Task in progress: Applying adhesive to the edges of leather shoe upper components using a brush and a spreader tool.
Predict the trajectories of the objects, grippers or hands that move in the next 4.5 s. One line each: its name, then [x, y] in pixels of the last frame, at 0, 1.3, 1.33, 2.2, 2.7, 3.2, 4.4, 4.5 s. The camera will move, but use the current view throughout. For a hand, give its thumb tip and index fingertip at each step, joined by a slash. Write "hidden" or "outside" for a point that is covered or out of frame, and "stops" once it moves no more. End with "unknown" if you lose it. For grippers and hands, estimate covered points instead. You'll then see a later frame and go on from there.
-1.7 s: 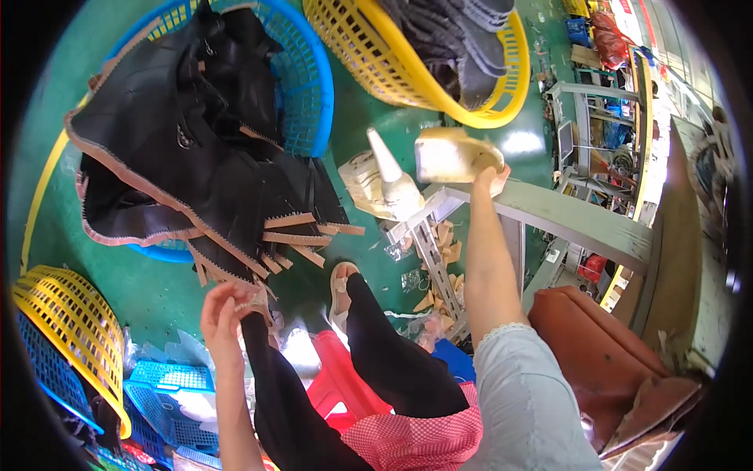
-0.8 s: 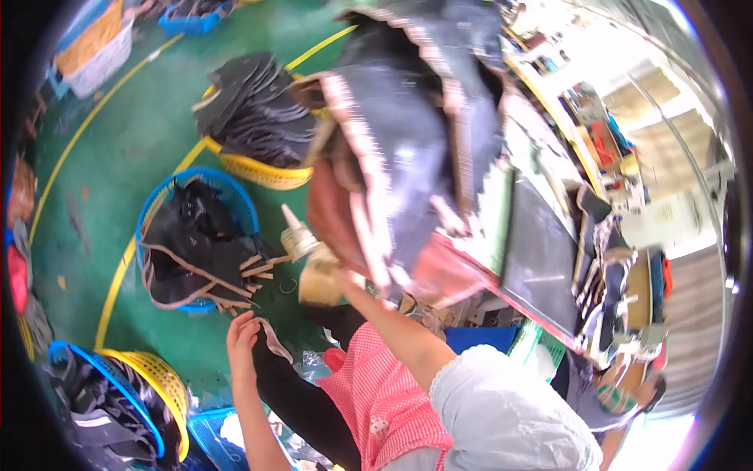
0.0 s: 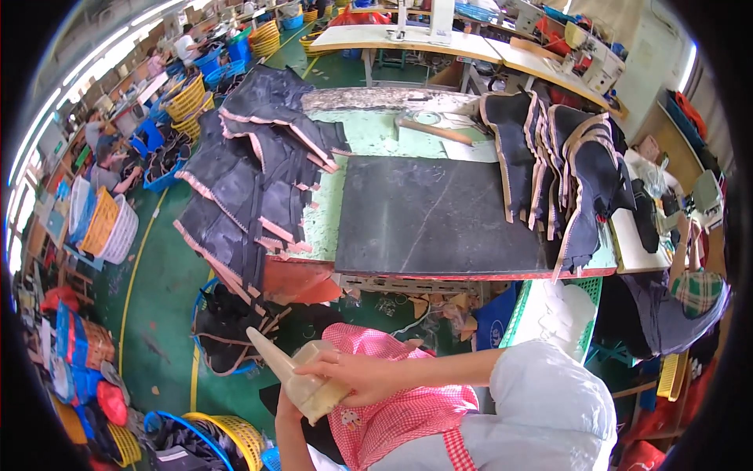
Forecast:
cream plastic glue pot: [318, 383] [385, 133] [390, 131] [407, 124] [416, 128] [408, 128] [412, 125] [414, 126]
white cone-shaped lid: [278, 359] [394, 153] [400, 153] [397, 170] [420, 167] [398, 147] [432, 133] [422, 121]
left hand: [291, 369]/[308, 359] [390, 125]/[378, 96] [394, 124]/[382, 95] [405, 133]/[397, 94] [413, 131]/[407, 99] [399, 126]/[401, 102] [402, 137]/[409, 100] [409, 133]/[419, 99]
right hand: [336, 403]/[300, 371] [469, 214]/[462, 219] [475, 247]/[466, 255] [421, 372]/[419, 369] [475, 343]/[473, 339] [503, 191]/[509, 176] [430, 147]/[445, 120] [414, 131]/[430, 108]

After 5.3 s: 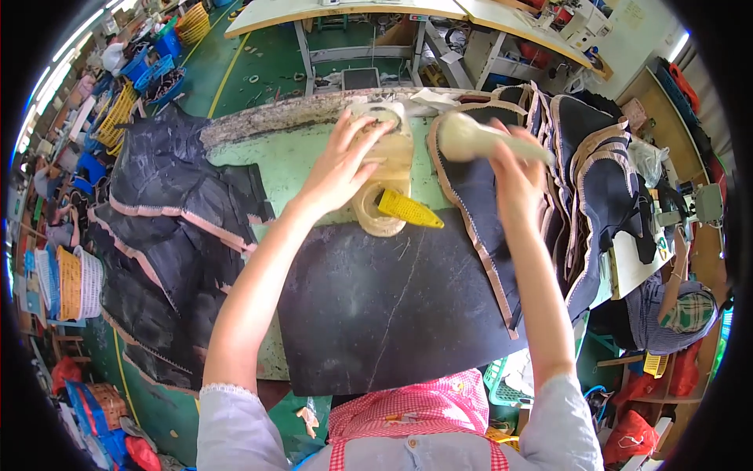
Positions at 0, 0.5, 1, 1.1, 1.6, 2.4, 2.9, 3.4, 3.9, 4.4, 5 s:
white cone-shaped lid: [485, 140] [426, 141] stops
black leather shoe upper: [604, 212] [604, 212] [581, 236] [580, 232] [587, 233] [608, 229] [536, 329] [324, 315] [324, 318] [318, 311] [331, 318]
left hand: [373, 164]/[387, 125] [368, 165]/[372, 121] [507, 272]/[529, 241] [539, 271]/[555, 241] [554, 264]/[554, 239] [597, 272]/[584, 247] [403, 419]/[453, 326] [252, 317]/[254, 314] [278, 274]/[256, 238] [242, 259]/[234, 234] [287, 258]/[292, 220]
right hand: [501, 147]/[511, 131] [501, 198]/[509, 169] [579, 266]/[580, 275] [581, 267]/[579, 273] [595, 252]/[585, 255] [607, 254]/[599, 244] [563, 409]/[564, 349] [381, 328]/[389, 293] [384, 342]/[392, 314] [369, 344]/[377, 317] [396, 341]/[404, 316]

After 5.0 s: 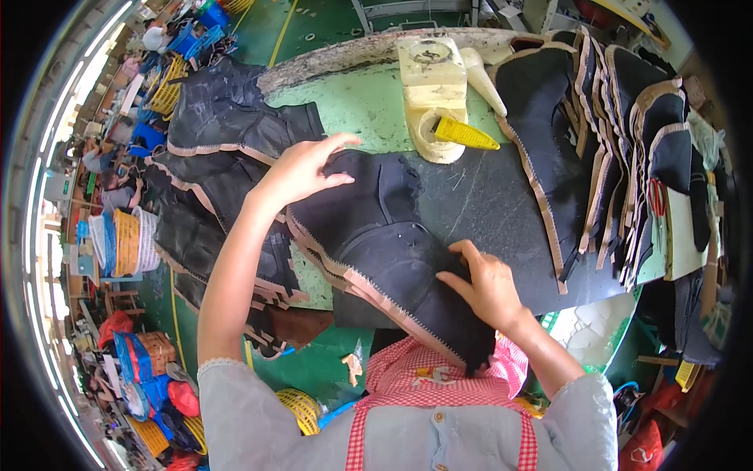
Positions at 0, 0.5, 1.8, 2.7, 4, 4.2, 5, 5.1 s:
yellow glue brush: [464, 134] [464, 134] [500, 113] [398, 221] [344, 189] [323, 201] [347, 237] [315, 196]
black leather shoe upper: [382, 241] [387, 241] [387, 230] [386, 253] [395, 244] [394, 245] stops
left hand: [343, 181]/[350, 145] [406, 297]/[414, 257] [354, 153]/[344, 133] [361, 142]/[365, 136] [366, 260]/[340, 245] [355, 259]/[330, 252] [329, 259]/[309, 238] [331, 257]/[309, 236]
right hand: [446, 275]/[457, 250] [499, 191]/[510, 157] [503, 116]/[495, 110] [415, 218]/[404, 208] [366, 185]/[352, 174] [345, 198]/[334, 191] [359, 224]/[349, 220] [335, 203]/[324, 199]

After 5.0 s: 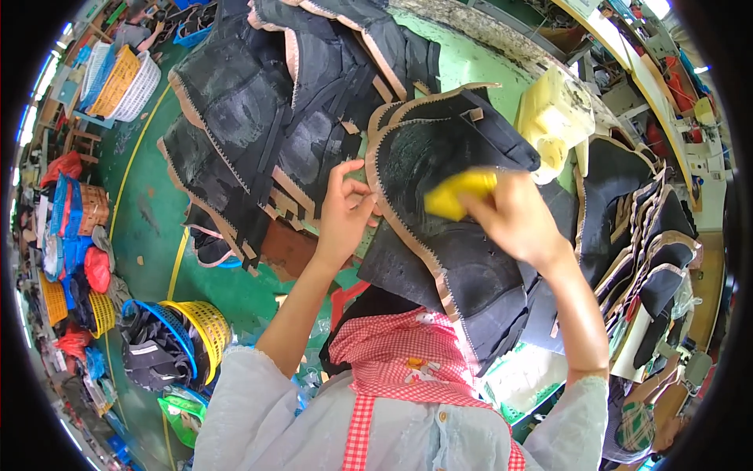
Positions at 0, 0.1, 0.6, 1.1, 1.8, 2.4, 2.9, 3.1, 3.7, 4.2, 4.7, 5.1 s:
yellow glue brush: [459, 192] [441, 129] [507, 234] [590, 172] [527, 250] [481, 222] [502, 331] [544, 299] [577, 284] [597, 211] [593, 182] [584, 165]
black leather shoe upper: [453, 224] [450, 226] [455, 217] [453, 212] [447, 204] [452, 200] [454, 205] [450, 206] [463, 202] [287, 23] [336, 9] [336, 9]
left hand: [375, 196]/[363, 163] [377, 196]/[365, 160] [370, 178]/[356, 146] [409, 210]/[418, 206] [410, 184]/[417, 177] [414, 172]/[420, 164] [411, 173]/[419, 166] [413, 172]/[420, 163] [414, 167]/[417, 159] outside [517, 123]/[528, 108] [513, 130]/[510, 122]
right hand: [465, 186]/[454, 175] [447, 149]/[436, 137] [516, 232]/[509, 222] [596, 169]/[590, 177] [532, 261]/[527, 251] [496, 241]/[483, 223] [508, 329]/[503, 315] [544, 304]/[543, 294] [576, 289]/[574, 280] [597, 217]/[594, 210] [599, 179]/[595, 181] [586, 169]/[588, 166]

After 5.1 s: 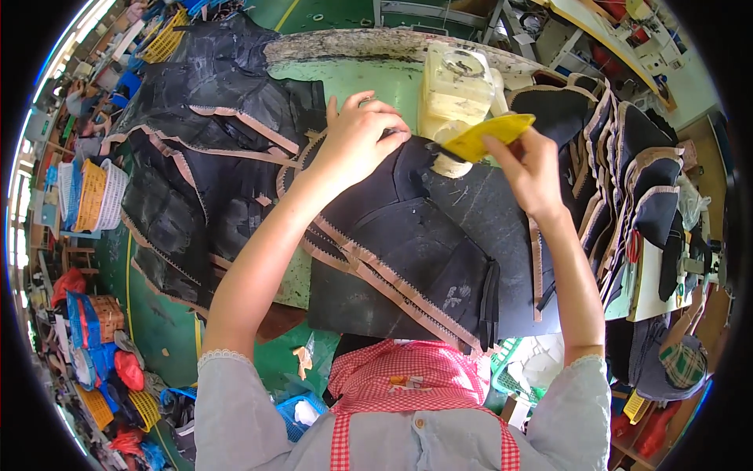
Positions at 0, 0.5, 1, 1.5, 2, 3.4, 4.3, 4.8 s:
yellow glue brush: [485, 137] [405, 238] [519, 149] [340, 148] [343, 169] [352, 167] [430, 212] [467, 299]
black leather shoe upper: [400, 230] [375, 219] [391, 220] [388, 214] [393, 215] [391, 226] [382, 229] [381, 228]
left hand: [398, 139]/[395, 131] [368, 134]/[369, 129] [299, 188]/[290, 177] [312, 213]/[307, 221] [298, 212]/[304, 214] [331, 227]/[305, 178] [341, 240]/[316, 191] [341, 238]/[320, 190]
right hand: [487, 141]/[492, 135] [417, 233]/[408, 224] [521, 144]/[520, 148] [343, 152]/[346, 146] [352, 172]/[352, 165] [364, 179]/[364, 171] [446, 208]/[442, 206] [477, 295]/[469, 288]

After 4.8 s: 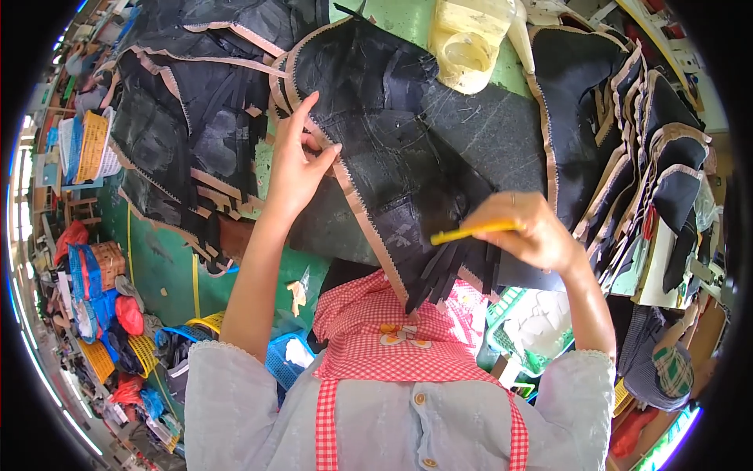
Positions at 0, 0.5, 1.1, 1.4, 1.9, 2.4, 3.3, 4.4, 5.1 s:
yellow glue brush: [473, 231] [487, 200] [452, 202] [434, 265] [490, 208] [524, 50] [424, 62] [445, 53] [367, 52]
black leather shoe upper: [382, 147] [381, 152] [387, 147] [384, 148] [162, 55] [149, 130] stops
black leather shoe upper: hidden hidden hidden hidden [380, 148] [380, 148] [383, 163] [382, 160] [393, 158]
left hand: [335, 152]/[316, 99] [330, 147]/[315, 96] [336, 149]/[317, 95] [329, 128]/[313, 81] unknown
right hand: [485, 227]/[476, 217] [499, 199]/[493, 189] [460, 216]/[446, 200] [457, 267]/[426, 255] [489, 211]/[482, 200] [528, 55]/[530, 60] [420, 63]/[424, 64] [437, 52]/[439, 55] [380, 69]/[374, 62]

